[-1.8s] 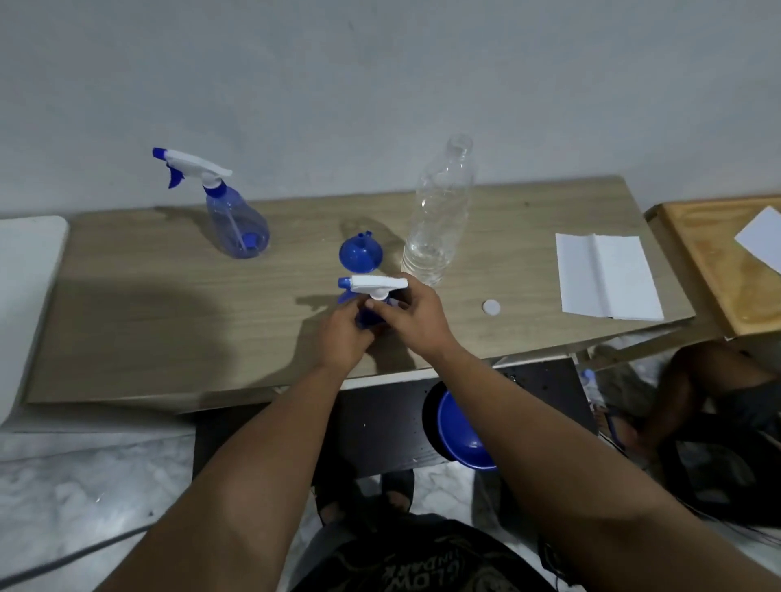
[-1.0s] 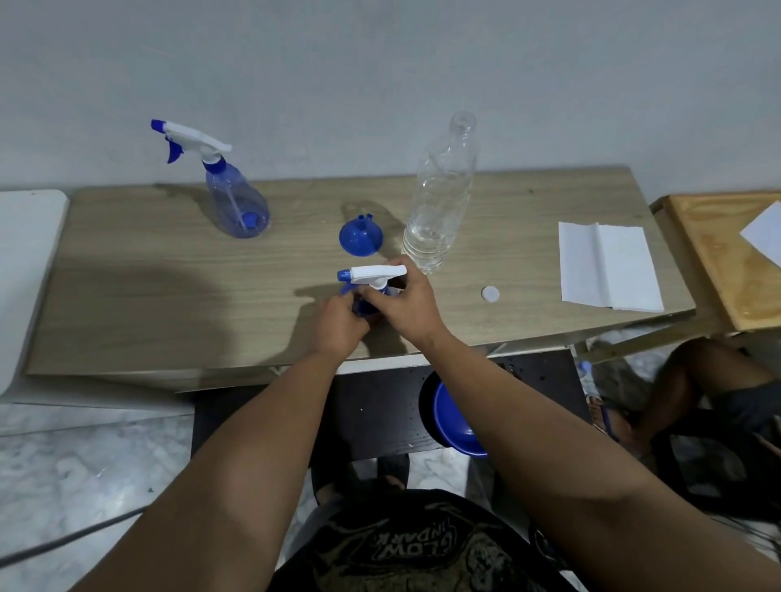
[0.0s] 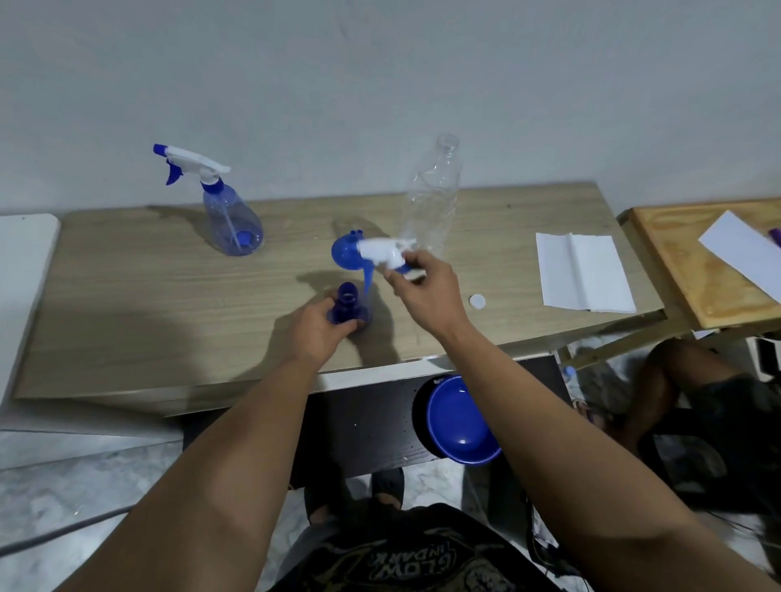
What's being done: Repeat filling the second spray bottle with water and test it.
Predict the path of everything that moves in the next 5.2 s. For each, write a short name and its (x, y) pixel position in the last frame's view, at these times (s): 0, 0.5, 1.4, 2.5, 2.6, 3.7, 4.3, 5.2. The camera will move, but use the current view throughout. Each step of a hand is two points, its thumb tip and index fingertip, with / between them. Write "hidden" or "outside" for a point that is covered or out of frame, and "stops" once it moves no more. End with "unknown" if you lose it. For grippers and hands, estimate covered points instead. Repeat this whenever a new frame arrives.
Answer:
small blue spray bottle body: (349, 308) (343, 307) (338, 301) (331, 307) (330, 307) (342, 308) (337, 313) (336, 317)
white and blue spray trigger head: (383, 253) (405, 317) (396, 326) stops
blue funnel: (348, 250) (348, 250) (337, 254) (334, 269) stops
clear plastic water bottle: (431, 201) (431, 201) (431, 201) (431, 201) (431, 201) (436, 226) (412, 254) (441, 325)
left hand: (363, 325)/(346, 311) (356, 324)/(342, 298) (347, 312)/(332, 280) (350, 315)/(338, 305) (349, 316)/(340, 304) (358, 299)/(310, 245) (357, 307)/(318, 250) (350, 302)/(332, 260)
right hand: (386, 272)/(392, 265) (409, 330)/(422, 326) (336, 260)/(345, 246) (329, 299)/(355, 266) (329, 302)/(356, 267) (411, 226)/(447, 212) (382, 249)/(404, 189) (400, 315)/(395, 255)

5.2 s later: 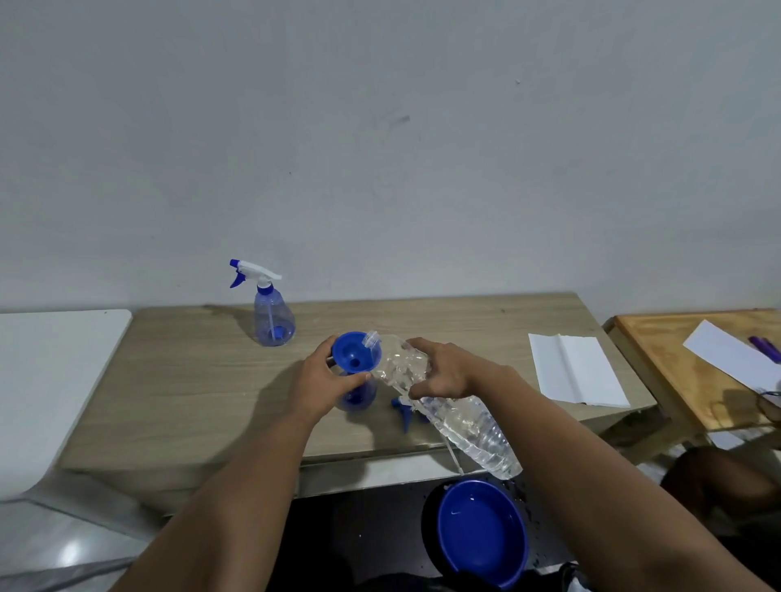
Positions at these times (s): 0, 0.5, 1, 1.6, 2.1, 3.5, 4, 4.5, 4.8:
clear plastic water bottle: (445, 403) (447, 403) (448, 402) (448, 402) (446, 394) (436, 307) (435, 297) stops
left hand: (368, 379)/(356, 344) (371, 379)/(358, 342) (370, 378)/(355, 342) (370, 379)/(357, 344) (372, 378)/(348, 334) (367, 391)/(356, 378) (370, 398)/(355, 384) (359, 411)/(358, 391) (360, 406)/(356, 390)
right hand: (410, 392)/(406, 343) (413, 391)/(409, 340) (414, 393)/(408, 345) (414, 394)/(409, 343) (411, 381)/(412, 324) (421, 341)/(464, 311) (351, 376)/(360, 322) (359, 383)/(361, 340) (358, 386)/(359, 340)

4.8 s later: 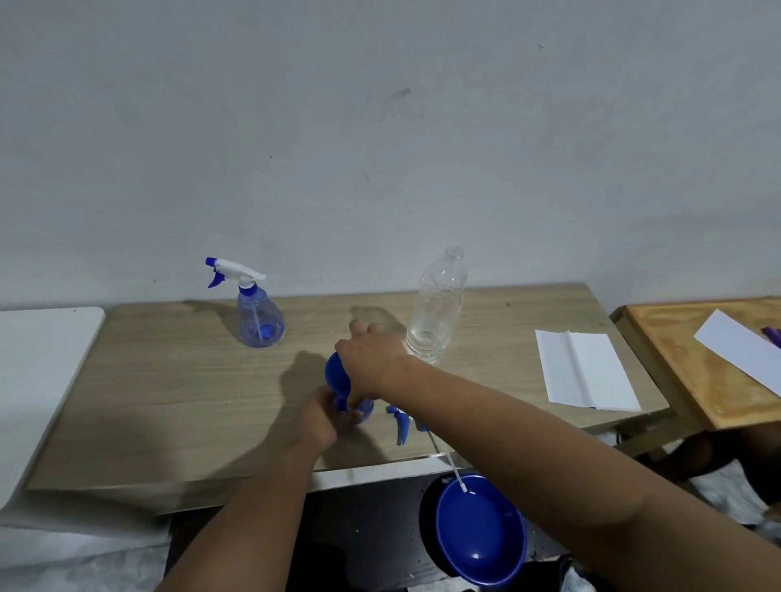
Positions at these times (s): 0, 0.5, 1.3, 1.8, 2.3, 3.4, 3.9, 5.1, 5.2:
small blue spray bottle body: (355, 408) (351, 399) (345, 403) (349, 410) (349, 411) (346, 421) (347, 419) (355, 432) (356, 433)
white and blue spray trigger head: (402, 419) (402, 419) (402, 419) (403, 409) (372, 313) (343, 392) (343, 391) (348, 398) (350, 399)
blue funnel: (338, 372) (377, 335) (360, 338) stops
left hand: (353, 421)/(348, 403) (359, 420)/(348, 396) (352, 426)/(340, 391) (358, 430)/(343, 397) (360, 434)/(347, 406) (338, 427)/(335, 412) (343, 430)/(339, 416) (350, 439)/(344, 419) (348, 438)/(342, 419)
right hand: (350, 404)/(351, 350) (370, 362)/(392, 322) (388, 375)/(386, 360) (420, 420)/(426, 411) (368, 334)/(365, 320) (349, 414)/(350, 394) (342, 411)/(350, 390) (350, 417)/(352, 400) (349, 418)/(353, 403)

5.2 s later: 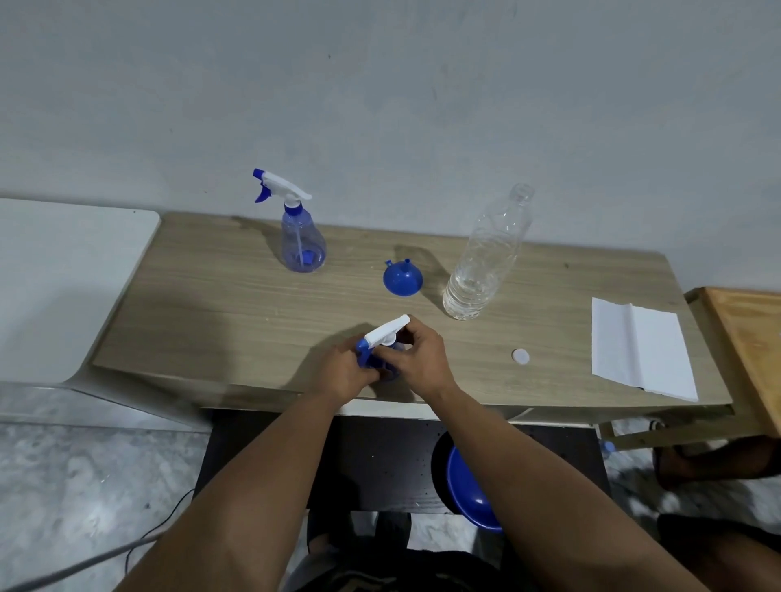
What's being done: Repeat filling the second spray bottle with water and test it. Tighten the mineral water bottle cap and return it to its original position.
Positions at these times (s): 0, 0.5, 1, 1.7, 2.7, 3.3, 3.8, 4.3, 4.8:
small blue spray bottle body: (386, 369) (399, 364) (391, 418) (372, 433) (262, 326) (224, 246) (232, 253) stops
white and blue spray trigger head: (384, 334) (402, 310) (353, 350) (321, 367) (205, 254) (186, 186) (198, 204) stops
left hand: (378, 372)/(374, 353) (398, 387)/(387, 348) (314, 385)/(288, 354) (270, 387)/(231, 355) (249, 355)/(232, 302) (228, 261)/(215, 237) (225, 272)/(210, 251) (381, 298)/(368, 276) (521, 269)/(475, 206)
right hand: (381, 353)/(387, 339) (388, 331)/(405, 323) (338, 364)/(351, 375) (303, 382)/(327, 388) (208, 271)/(207, 269) (202, 224)/(216, 211) (232, 250)/(235, 239) (414, 314)/(414, 309) (519, 356)/(517, 343)

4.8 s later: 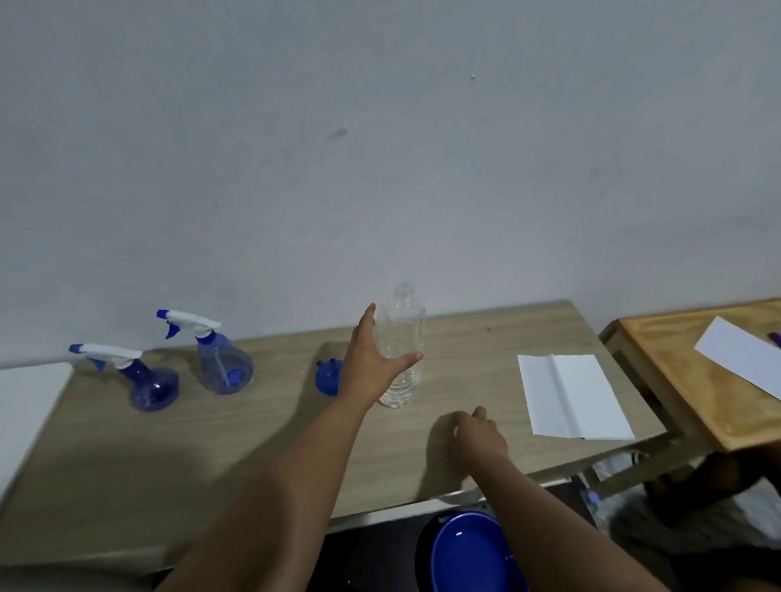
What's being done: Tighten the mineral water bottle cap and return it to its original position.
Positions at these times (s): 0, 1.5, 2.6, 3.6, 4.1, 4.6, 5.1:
blue funnel: (328, 376) (328, 376) (328, 376) (340, 370) (331, 336) (330, 340) (327, 341)
clear plastic water bottle: (400, 344) (402, 348) (405, 356) (398, 341) (375, 288) (370, 296) (369, 297)
white bottle cap: hidden (411, 291) (416, 301) (400, 286) (372, 231) (368, 237) (369, 238)
left hand: (423, 356)/(373, 305) (426, 354)/(390, 315) (430, 361)/(385, 313) (349, 380)/(330, 360) (341, 343)/(325, 328) (341, 349)/(323, 334) (380, 395)/(365, 358)
right hand: (457, 433)/(455, 418) (391, 299)/(410, 290) (399, 310)/(410, 292) (376, 368)/(403, 340) (357, 310)/(382, 291) (349, 324)/(379, 298) (418, 395)/(447, 376)

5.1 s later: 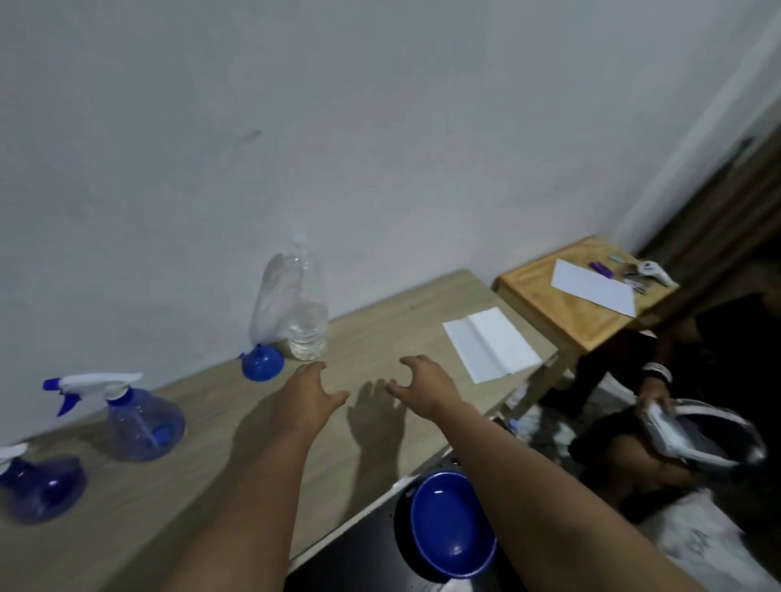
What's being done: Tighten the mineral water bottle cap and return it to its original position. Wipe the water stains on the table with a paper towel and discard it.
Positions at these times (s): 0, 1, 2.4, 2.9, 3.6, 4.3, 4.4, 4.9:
white paper towel sheet: hidden (502, 329) (520, 298) (456, 320) (151, 483) outside outside outside
left hand: (351, 393)/(322, 364) (499, 367)/(479, 350) (495, 308)/(487, 294) (391, 333)/(383, 311) (168, 441)/(189, 433) outside outside outside
right hand: (385, 381)/(401, 357) (517, 339)/(519, 328) (510, 315)/(507, 315) (428, 312)/(424, 302) (190, 394)/(198, 401) (109, 495)/(84, 495) (93, 518)/(70, 519) (69, 572)/(77, 548)

